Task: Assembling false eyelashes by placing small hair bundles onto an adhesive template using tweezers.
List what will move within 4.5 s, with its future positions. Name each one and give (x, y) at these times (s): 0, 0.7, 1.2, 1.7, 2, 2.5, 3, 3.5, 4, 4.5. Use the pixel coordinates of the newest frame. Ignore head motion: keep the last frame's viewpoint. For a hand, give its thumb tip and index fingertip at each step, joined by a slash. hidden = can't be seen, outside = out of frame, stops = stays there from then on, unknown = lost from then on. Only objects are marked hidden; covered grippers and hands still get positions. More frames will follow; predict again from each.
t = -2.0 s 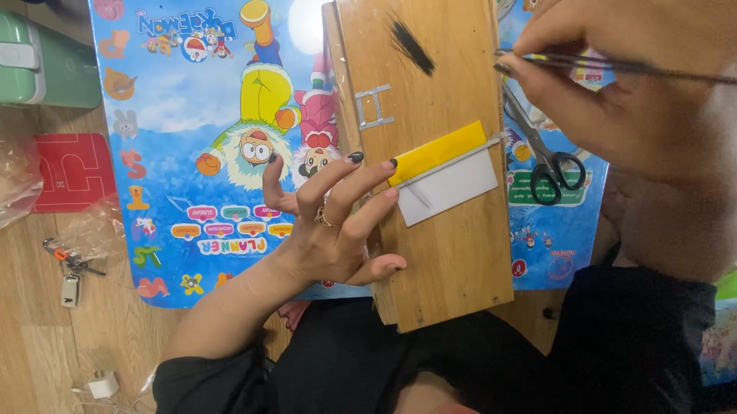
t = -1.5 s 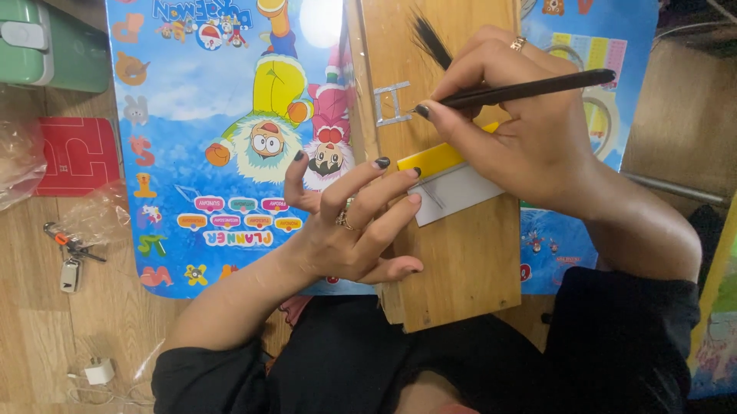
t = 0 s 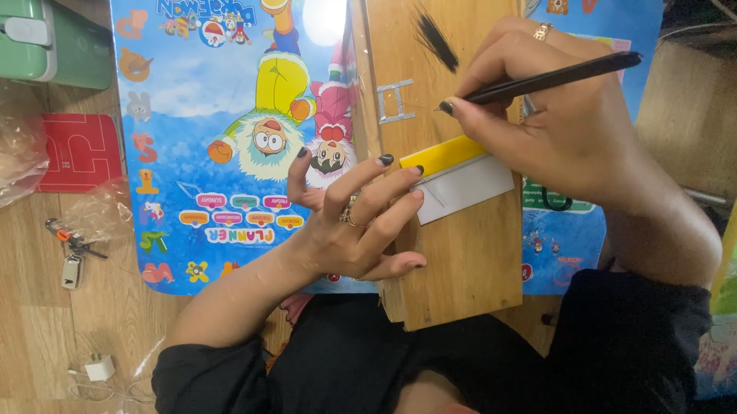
black tweezers: (539, 83) (499, 44) (524, 45) (591, 162) (581, 185) (562, 189) (562, 191) (560, 189) (558, 192) (565, 190)
thin lash hair bundle: hidden hidden hidden (457, 191) (442, 194) (440, 192) (437, 195) (438, 192) (438, 195) (442, 200)
left hand: (421, 265)/(413, 198) (422, 262)/(411, 199) (422, 262)/(413, 200) (431, 226)/(405, 189) (431, 213)/(404, 178) (429, 214)/(402, 183) (433, 227)/(410, 182) (436, 239)/(429, 179) (436, 240)/(429, 181) (432, 244)/(422, 191)
right hand: (447, 95)/(463, 96) (442, 69)/(455, 69) (467, 69)/(485, 66) (513, 173)/(521, 180) (496, 182)/(508, 182) (494, 194)/(506, 178) (491, 198)/(498, 178) (487, 195)/(499, 175) (487, 199)/(495, 177) (502, 195)/(508, 176)

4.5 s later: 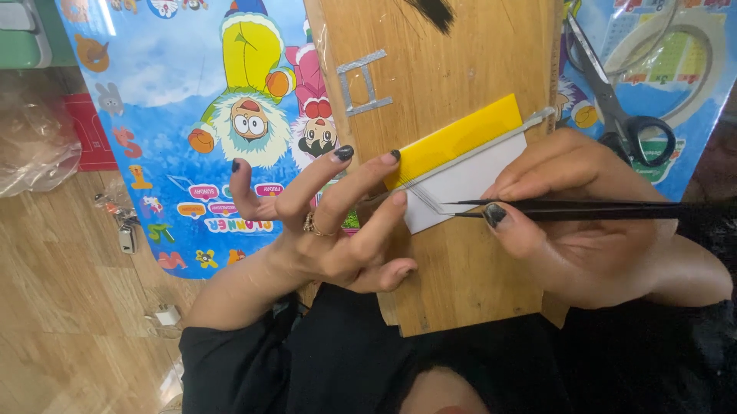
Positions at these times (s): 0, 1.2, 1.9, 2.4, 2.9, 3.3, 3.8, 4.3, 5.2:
black tweezers: (587, 210) (707, 54) (682, 46) (615, 22) (633, 20) (706, 40) (693, 66) (686, 64) (689, 61)
left hand: (404, 273)/(396, 204) (400, 275)/(403, 203) (393, 287)/(401, 209) (401, 283)/(395, 207) (400, 283)/(394, 206) (400, 282)/(393, 203) (401, 284)/(397, 203) stops
right hand: (500, 208)/(507, 187) (574, 30)/(589, 29) (548, 12)/(561, 20) (478, 1)/(499, 7) outside/(516, 6) (578, 8)/(592, 20) (561, 32)/(574, 30) stops

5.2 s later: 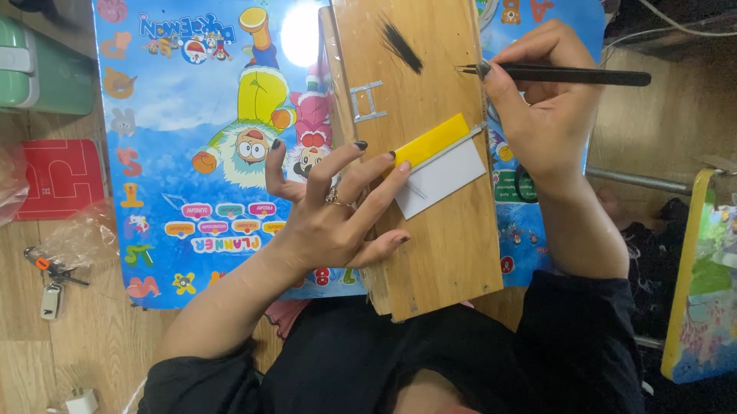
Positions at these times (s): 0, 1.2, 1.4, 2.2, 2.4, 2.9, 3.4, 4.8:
black tweezers: (555, 74) (552, 82) (562, 80) (489, 106) (493, 105) (486, 101) (518, 95) (503, 64)
right hand: (490, 62)/(501, 60) (484, 65)/(496, 66) (495, 63)/(505, 65) (411, 106)/(425, 106) (412, 108)/(430, 108) (412, 112)/(429, 107) (439, 104)/(454, 96) (436, 92)/(447, 85)

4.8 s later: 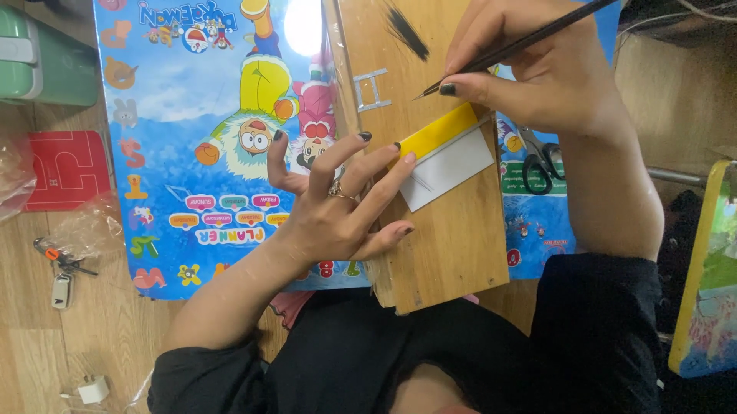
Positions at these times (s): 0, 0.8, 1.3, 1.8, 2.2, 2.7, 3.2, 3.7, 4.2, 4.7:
black tweezers: (515, 48) (487, 59) (562, 49) (566, 60) (564, 63) (532, 83) (511, 78) (505, 77) (523, 55) (570, 42)
left hand: (409, 225)/(408, 159) (410, 224)/(407, 160) (409, 226)/(407, 161) (408, 224)/(408, 160) (408, 224)/(409, 161) (409, 226)/(409, 162) (409, 227)/(407, 160) (409, 227)/(407, 163) (407, 230)/(409, 167) (377, 199)/(374, 173)
right hand: (444, 79)/(455, 71) (412, 83)/(421, 78) (474, 56)/(489, 45) (494, 46)/(508, 49) (496, 46)/(506, 51) (446, 86)/(461, 81) (426, 84)/(442, 83) (422, 87)/(437, 87) (434, 80)/(447, 66) (473, 70)/(484, 47)

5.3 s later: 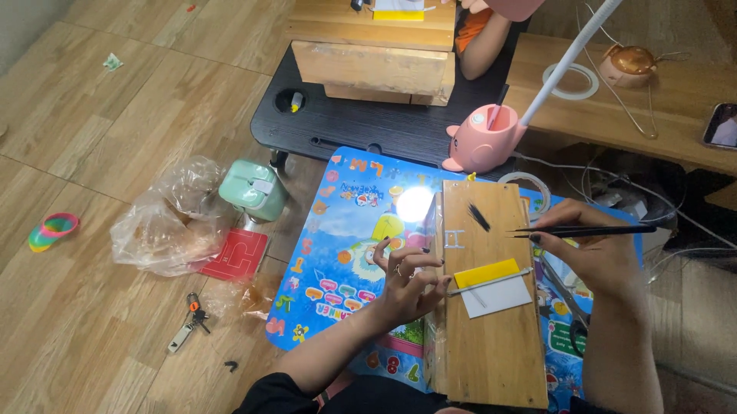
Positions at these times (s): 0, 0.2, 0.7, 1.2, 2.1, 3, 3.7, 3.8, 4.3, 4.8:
black tweezers: (583, 231) (583, 232) (560, 249) (536, 247) (544, 247) (533, 250) (543, 246) (539, 245) stops
left hand: (444, 277)/(436, 281) (450, 284)/(438, 284) (446, 304)/(446, 290) (449, 296)/(449, 286) stops
right hand: (534, 239)/(539, 226) (534, 242)/(538, 228) (507, 245)/(514, 237) (489, 245)/(496, 239) (497, 240)/(504, 241) (489, 241)/(497, 243) (495, 242)/(504, 240) (492, 242)/(498, 240) stops

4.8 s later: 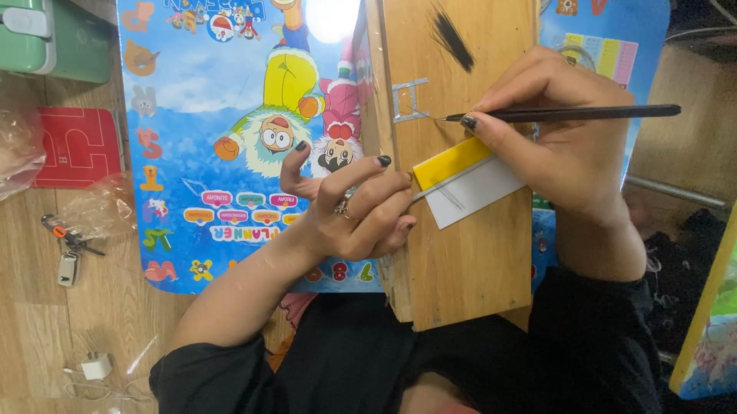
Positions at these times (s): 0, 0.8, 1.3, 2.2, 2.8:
black tweezers: (561, 114) (558, 120) (624, 124) (585, 184) (581, 191)
thin lash hair bundle: (428, 115) (431, 116) (444, 143) (464, 186) (464, 189)
left hand: (408, 217)/(403, 194) (410, 218)/(405, 193) (423, 231)/(412, 192) (451, 215)/(419, 180) (439, 229)/(417, 191)
right hand: (469, 106)/(483, 108) (465, 107)/(484, 109) (523, 119)/(540, 119) (507, 184)/(517, 176) (501, 196)/(512, 187)

